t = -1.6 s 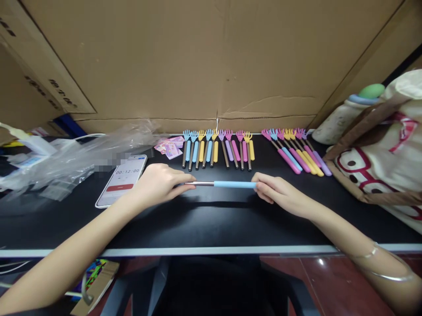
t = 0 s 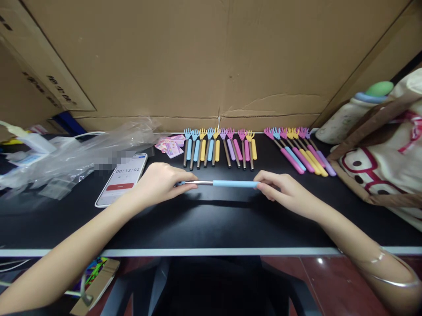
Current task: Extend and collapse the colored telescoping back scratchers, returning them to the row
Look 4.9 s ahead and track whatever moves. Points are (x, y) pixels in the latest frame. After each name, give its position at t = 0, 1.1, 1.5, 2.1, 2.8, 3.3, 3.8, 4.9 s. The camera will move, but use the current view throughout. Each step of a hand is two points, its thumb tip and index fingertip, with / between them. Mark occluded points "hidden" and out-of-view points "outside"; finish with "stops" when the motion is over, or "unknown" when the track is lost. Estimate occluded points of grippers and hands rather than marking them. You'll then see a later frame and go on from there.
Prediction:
light blue telescoping back scratcher: (213, 183) (214, 186) (215, 187) (214, 184) (218, 182) (219, 184) (221, 181) (221, 187)
right hand: (255, 185)/(258, 191) (251, 184)/(261, 199) (254, 185)/(264, 203) (252, 190)/(256, 195) (256, 184)/(259, 194) (256, 182)/(257, 196) (260, 178)/(260, 192) (253, 189)/(256, 189)

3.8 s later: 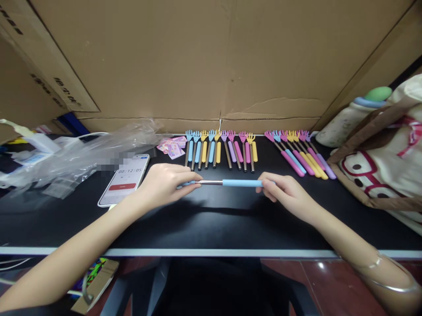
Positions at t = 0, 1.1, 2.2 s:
light blue telescoping back scratcher: (222, 183) (222, 188) (222, 193)
left hand: (198, 180)/(200, 181) (191, 189)/(193, 184) (185, 199)/(189, 188)
right hand: (260, 180)/(261, 194) (253, 191)/(256, 191) (255, 194)/(256, 193)

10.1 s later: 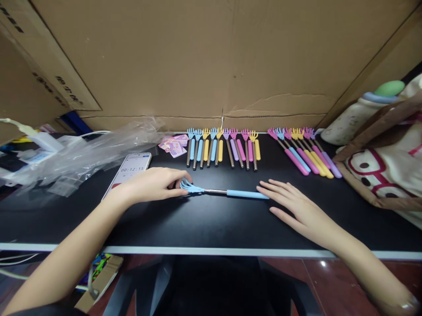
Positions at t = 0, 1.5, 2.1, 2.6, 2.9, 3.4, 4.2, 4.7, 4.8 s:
light blue telescoping back scratcher: (225, 192) (231, 189) (224, 166) (218, 163) (231, 173) (235, 177) (223, 159) (227, 169) (227, 176)
left hand: (188, 191)/(188, 185) (201, 188)/(193, 187) (98, 168)/(102, 164) (152, 160)/(152, 165) (194, 170)/(190, 173) (193, 174)/(184, 178) (121, 155)/(113, 160) (176, 169)/(167, 171) (198, 172)/(187, 176)
right hand: (270, 209)/(255, 189) (232, 189)/(231, 187) (341, 170)/(349, 166) (295, 165)/(293, 165) (266, 172)/(270, 176) (273, 177)/(282, 178) (329, 163)/(326, 160) (279, 171)/(284, 173) (256, 174)/(263, 176)

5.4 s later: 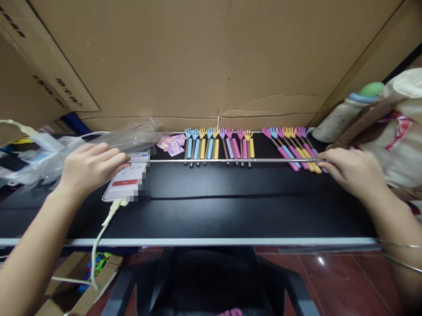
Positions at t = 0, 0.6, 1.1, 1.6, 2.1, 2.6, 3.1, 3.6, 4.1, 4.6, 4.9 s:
light blue telescoping back scratcher: (223, 161) (226, 158) (227, 174) (220, 159) (226, 167) (225, 163) (221, 159) (227, 174) (220, 160) (217, 158) (227, 170)
left hand: (126, 157)/(120, 165) (152, 156)/(148, 161) (213, 170)/(204, 176) (136, 156)/(127, 162) (177, 164)/(166, 167) (178, 162)/(166, 164) (139, 157)/(131, 163) (211, 173)/(200, 176) (127, 155)/(118, 162) (142, 159)/(138, 162) (209, 169)/(197, 172)
right hand: (317, 161)/(316, 160) (296, 162)/(298, 163) (231, 173)/(237, 176) (305, 163)/(302, 161) (271, 171)/(274, 171) (270, 167)/(274, 167) (304, 162)/(299, 162) (230, 174)/(236, 176) (307, 160)/(306, 161) (287, 161)/(287, 164) (231, 173)/(239, 174)

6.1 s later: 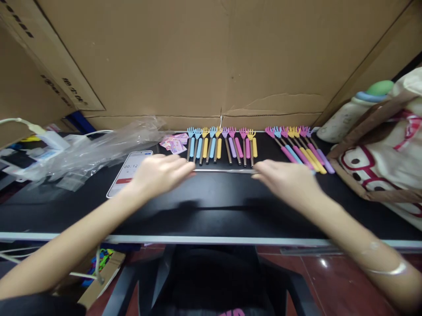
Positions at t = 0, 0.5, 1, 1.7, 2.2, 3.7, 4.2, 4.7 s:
light blue telescoping back scratcher: (226, 171) (233, 169) (232, 173) (303, 113) (280, 145) stops
left hand: (190, 169)/(179, 172) (210, 169)/(206, 167) (207, 172)/(201, 169) (198, 180)/(206, 174) (195, 180)/(203, 181) stops
right hand: (259, 172)/(265, 173) (239, 172)/(241, 170) (247, 177)/(244, 172) (298, 126)/(298, 127) (283, 147)/(282, 143) (279, 151)/(278, 149) (271, 143)/(270, 142) (255, 145)/(254, 148)

